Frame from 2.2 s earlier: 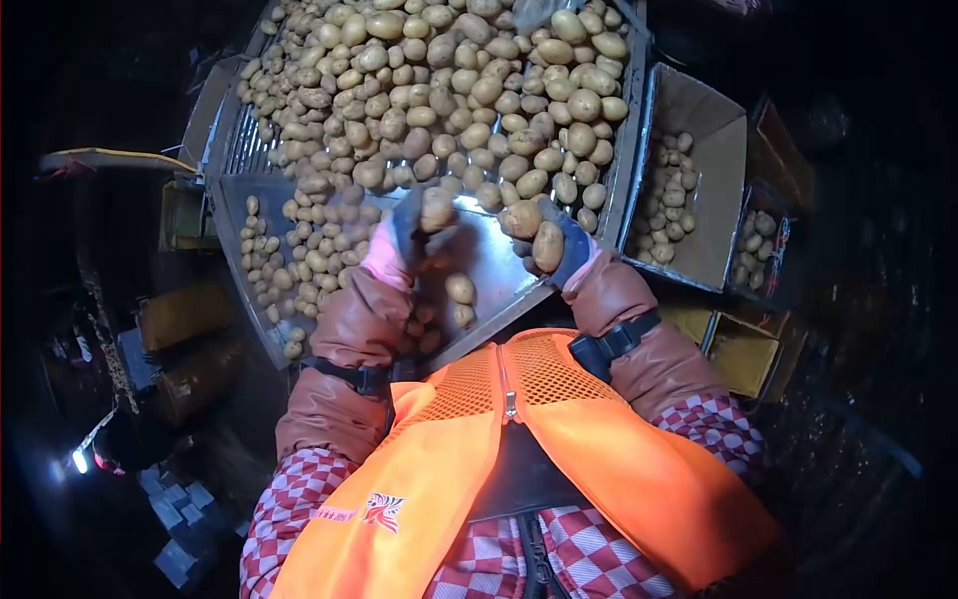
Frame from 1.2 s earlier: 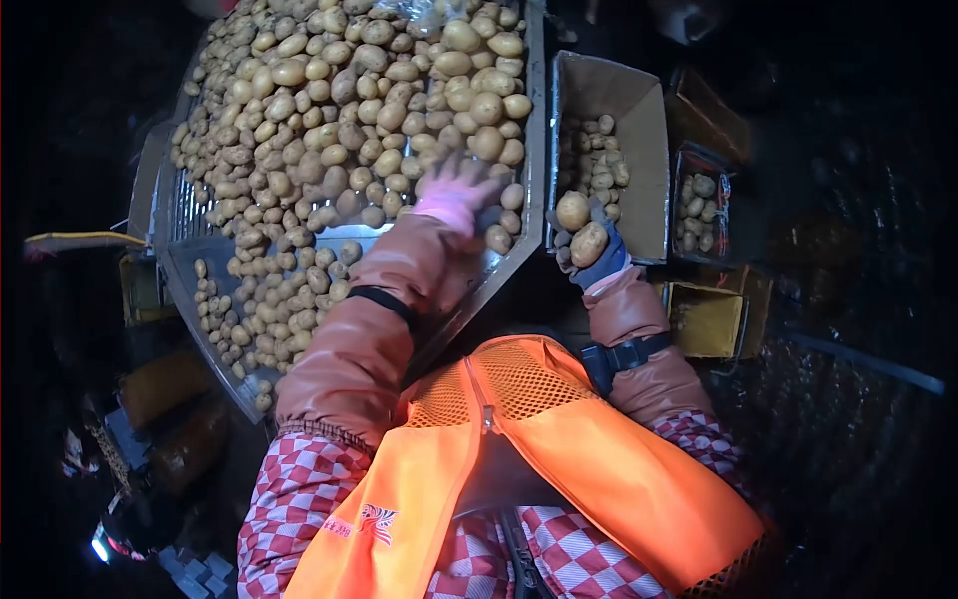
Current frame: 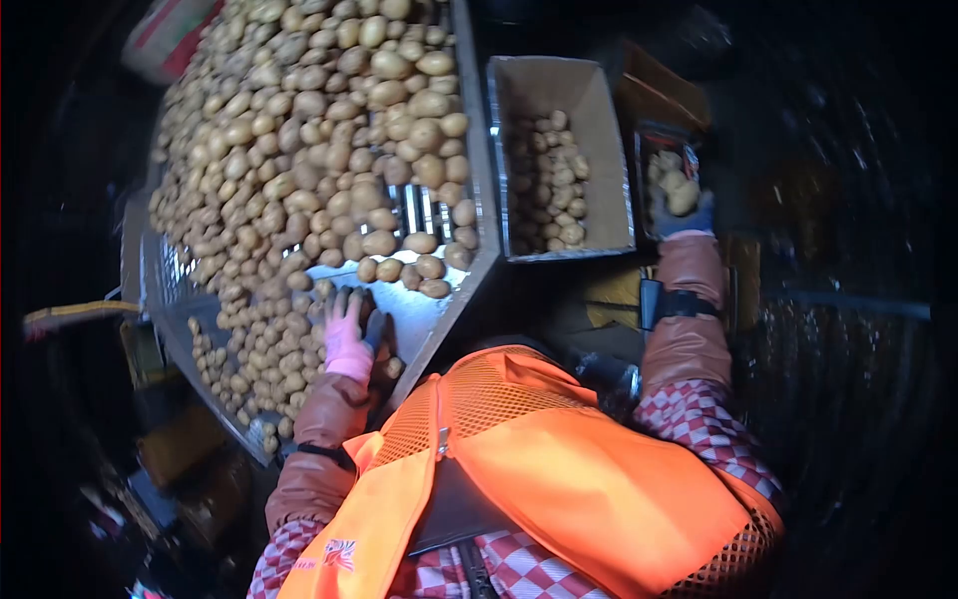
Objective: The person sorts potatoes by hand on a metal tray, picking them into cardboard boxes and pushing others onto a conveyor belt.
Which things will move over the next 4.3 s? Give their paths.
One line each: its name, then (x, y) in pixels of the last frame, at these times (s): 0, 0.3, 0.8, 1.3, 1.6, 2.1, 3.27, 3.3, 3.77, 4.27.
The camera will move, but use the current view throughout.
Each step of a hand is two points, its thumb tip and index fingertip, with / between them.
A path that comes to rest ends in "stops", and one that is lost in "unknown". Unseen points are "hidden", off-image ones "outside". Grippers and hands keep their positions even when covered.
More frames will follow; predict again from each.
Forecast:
left hand: (378, 317)/(360, 290) (386, 309)/(361, 280) (363, 341)/(346, 315) (346, 331)/(327, 310) (343, 326)/(326, 305) (341, 323)/(325, 302) (348, 327)/(332, 307) (348, 326)/(332, 307) (359, 372)/(341, 351) (357, 372)/(338, 347)
right hand: (695, 183)/(678, 173) (505, 133)/(500, 121) (414, 171)/(414, 170) (389, 166)/(377, 139) (429, 77)/(436, 53) (373, 109)/(369, 81) (566, 133)/(549, 128) (522, 139)/(506, 136) (333, 224)/(332, 200) (417, 122)/(424, 109)

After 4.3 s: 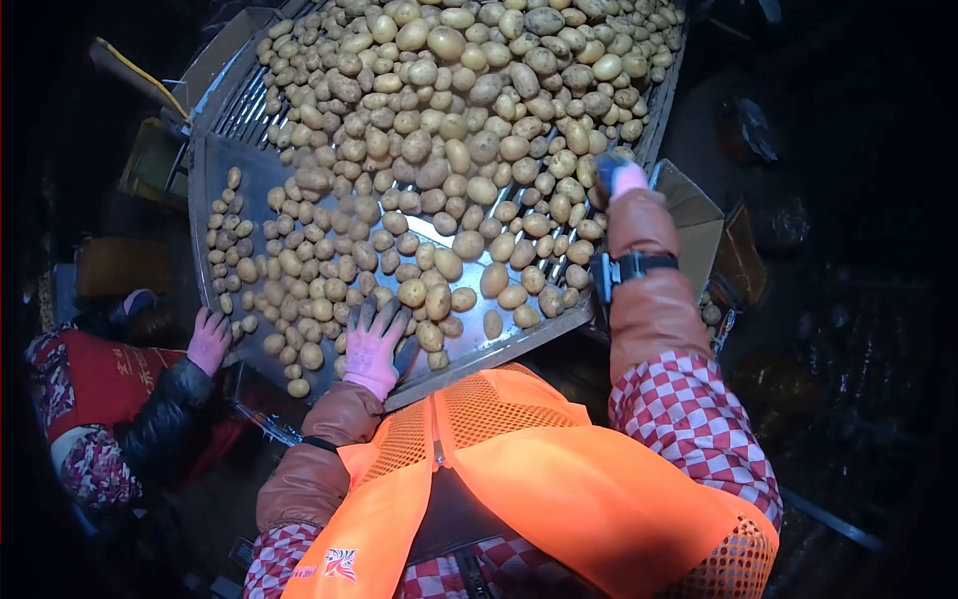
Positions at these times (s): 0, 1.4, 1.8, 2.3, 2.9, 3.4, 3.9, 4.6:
handful of yellow potatoes: hidden (556, 196) (553, 199) (677, 288) hidden hidden hidden hidden
right hand: (591, 168)/(598, 159) (546, 215)/(559, 180) (534, 213)/(539, 195) (692, 270)/(675, 261) (537, 185)/(545, 161) (588, 189)/(596, 178) (582, 146)/(594, 120) (574, 240)/(556, 213)

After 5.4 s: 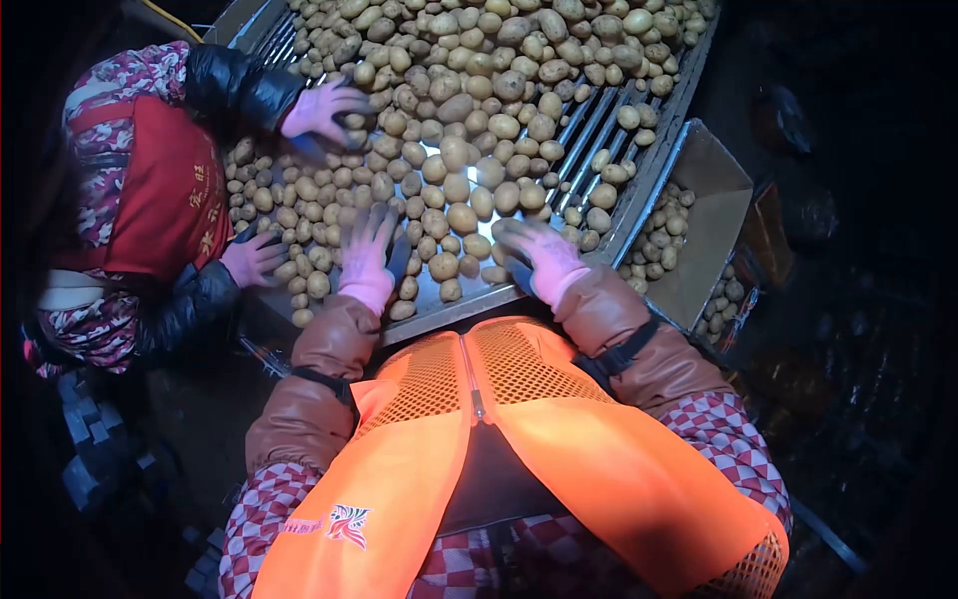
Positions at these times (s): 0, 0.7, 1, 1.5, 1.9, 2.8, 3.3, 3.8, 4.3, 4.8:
left hand: (405, 243)/(398, 207) (412, 265)/(403, 234) (399, 271)/(397, 252) (420, 212)/(421, 185) (379, 264)/(377, 242) (420, 256)/(414, 235) (370, 287)/(359, 263) (327, 255)/(320, 231) (314, 282)/(315, 255) (433, 278)/(438, 261)
right hand: (512, 255)/(507, 224) (524, 180)/(543, 138) (525, 175)/(535, 131) (542, 153)/(545, 133) (610, 176)/(588, 164) (693, 331)/(688, 322) (463, 171)/(433, 147) (665, 225)/(651, 214) (449, 230)/(440, 208) (688, 226)/(694, 213)

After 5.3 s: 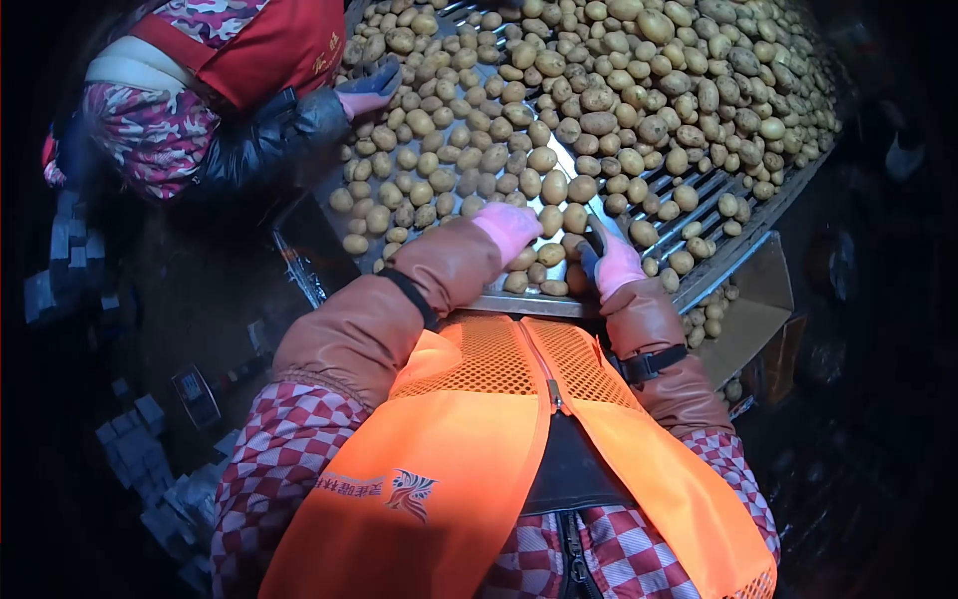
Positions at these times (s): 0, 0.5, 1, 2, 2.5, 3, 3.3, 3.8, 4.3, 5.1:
oval yellow potato: hidden hidden hidden (644, 98) (722, 382) hidden hidden hidden hidden hidden
left hand: (524, 250)/(535, 236) (490, 192)/(495, 163) (436, 206)/(432, 183) (451, 192)/(446, 176) (431, 196)/(441, 170) (445, 196)/(444, 175) (444, 184)/(438, 168) (383, 227)/(371, 218) (443, 197)/(457, 167) (473, 152)/(471, 124)
right hand: (584, 245)/(598, 217) (613, 196)/(584, 196) (570, 143)/(589, 118) (637, 98)/(650, 85) (729, 396)/(719, 377) (673, 470)/(680, 476) (721, 419)/(722, 414) (541, 266)/(560, 262) (511, 179)/(509, 171) (606, 155)/(607, 143)

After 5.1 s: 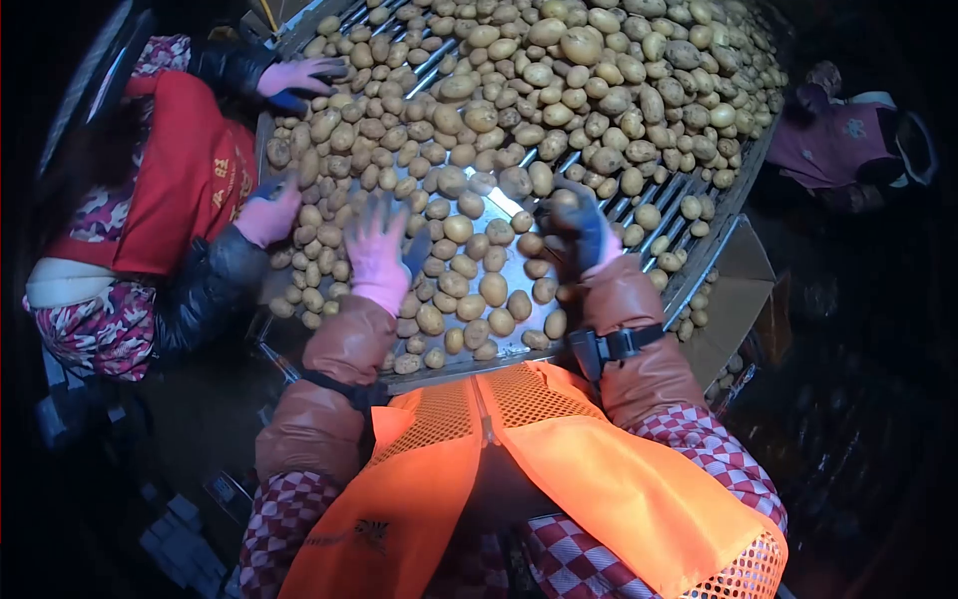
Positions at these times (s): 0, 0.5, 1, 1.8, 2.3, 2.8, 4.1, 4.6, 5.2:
rough brown potato: hidden (588, 186) (683, 314) (642, 297) (688, 286) hidden hidden hidden hidden
blemished tan potato: hidden hidden hidden hidden hidden hidden (552, 257) (625, 280) hidden
left hand: (415, 237)/(405, 206) (435, 276)/(433, 248) (542, 195)/(556, 176) (502, 272)/(491, 244) (471, 307)/(464, 271) (374, 331)/(369, 309) (343, 256)/(339, 230) (351, 198)/(345, 190) (622, 308)/(619, 274)
right hand: (557, 207)/(555, 188) (573, 194)/(582, 173) (708, 290)/(690, 274) (646, 313)/(641, 272) (687, 299)/(671, 280) (563, 305)/(566, 308) (547, 259)/(534, 243) (616, 286)/(613, 260) (681, 319)/(663, 295)

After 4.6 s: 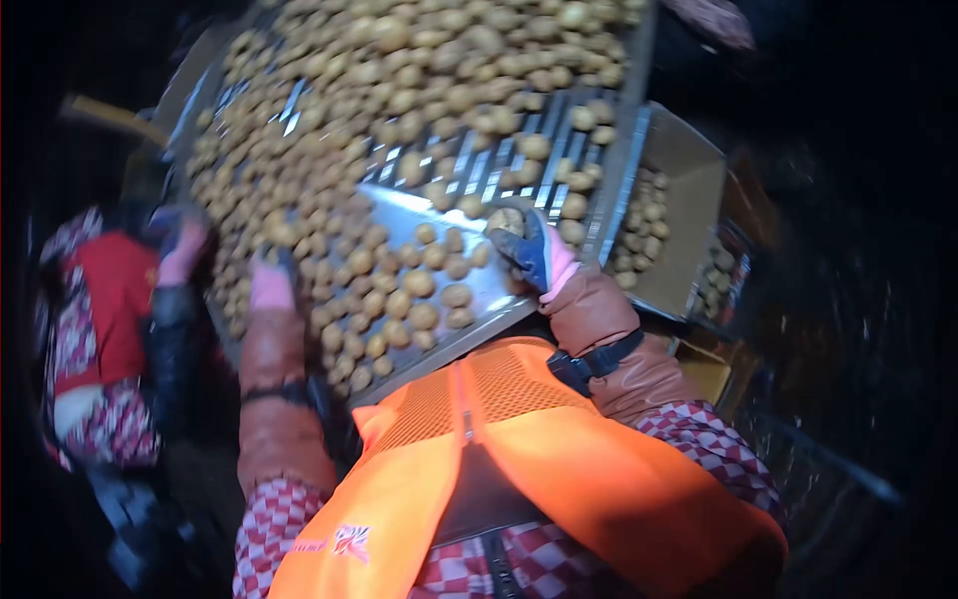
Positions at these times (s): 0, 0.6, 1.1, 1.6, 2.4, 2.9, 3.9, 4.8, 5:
blemished yellow potato: hidden hidden hidden hidden hidden hidden hidden (367, 184) (409, 200)
left hand: (279, 246)/(275, 240) (513, 255)/(503, 220) (381, 322)/(368, 297) (320, 349)/(312, 319) (331, 356)/(329, 332) (306, 300)/(305, 274) (378, 296)/(352, 263) (313, 262)/(299, 247) (357, 302)/(339, 275)
right hand: (490, 237)/(491, 209) (590, 242)/(565, 224) (641, 210)/(614, 198) (422, 288)/(428, 259) (341, 199)/(332, 171) (387, 301)/(360, 291) (608, 215)/(589, 205) (361, 201)/(355, 172) (412, 225)/(395, 181)

